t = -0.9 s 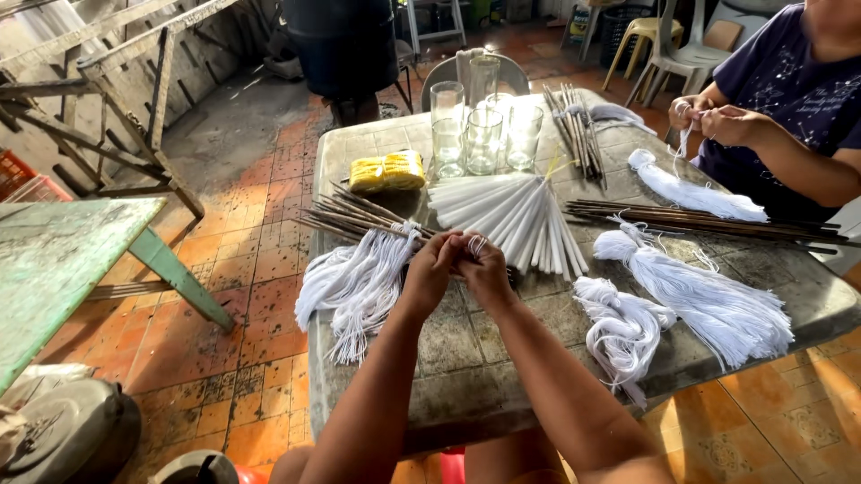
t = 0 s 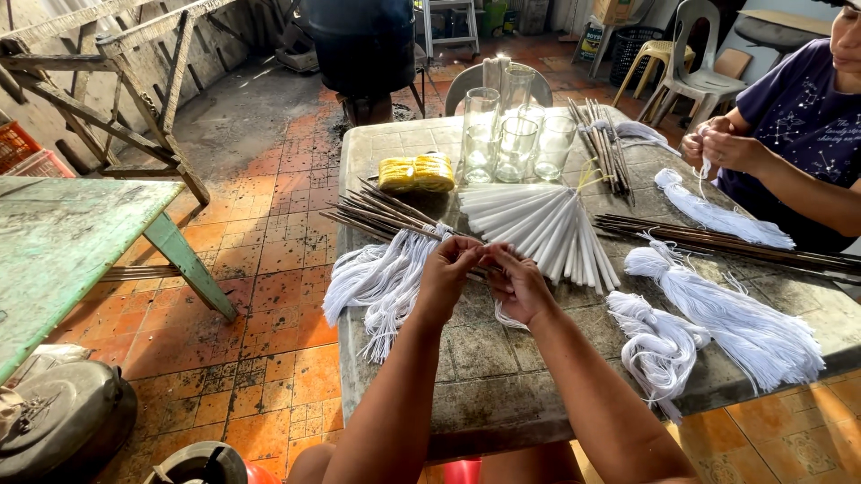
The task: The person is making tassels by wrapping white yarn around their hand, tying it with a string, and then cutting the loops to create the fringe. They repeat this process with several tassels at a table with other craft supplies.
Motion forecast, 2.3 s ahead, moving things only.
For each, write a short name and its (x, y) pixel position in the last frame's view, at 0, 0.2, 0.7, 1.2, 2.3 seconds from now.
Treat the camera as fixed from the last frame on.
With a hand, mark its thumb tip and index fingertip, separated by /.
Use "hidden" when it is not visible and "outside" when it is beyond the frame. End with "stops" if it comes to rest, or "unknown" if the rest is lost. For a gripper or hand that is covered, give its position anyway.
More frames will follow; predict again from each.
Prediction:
left hand: (488, 247)/(486, 245) (498, 268)/(502, 264) (479, 253)/(476, 249) (483, 249)/(480, 253) (489, 255)/(490, 252)
right hand: (492, 250)/(487, 250) (491, 267)/(475, 261) (489, 257)/(489, 255) (486, 252)/(491, 248) (488, 288)/(477, 286)

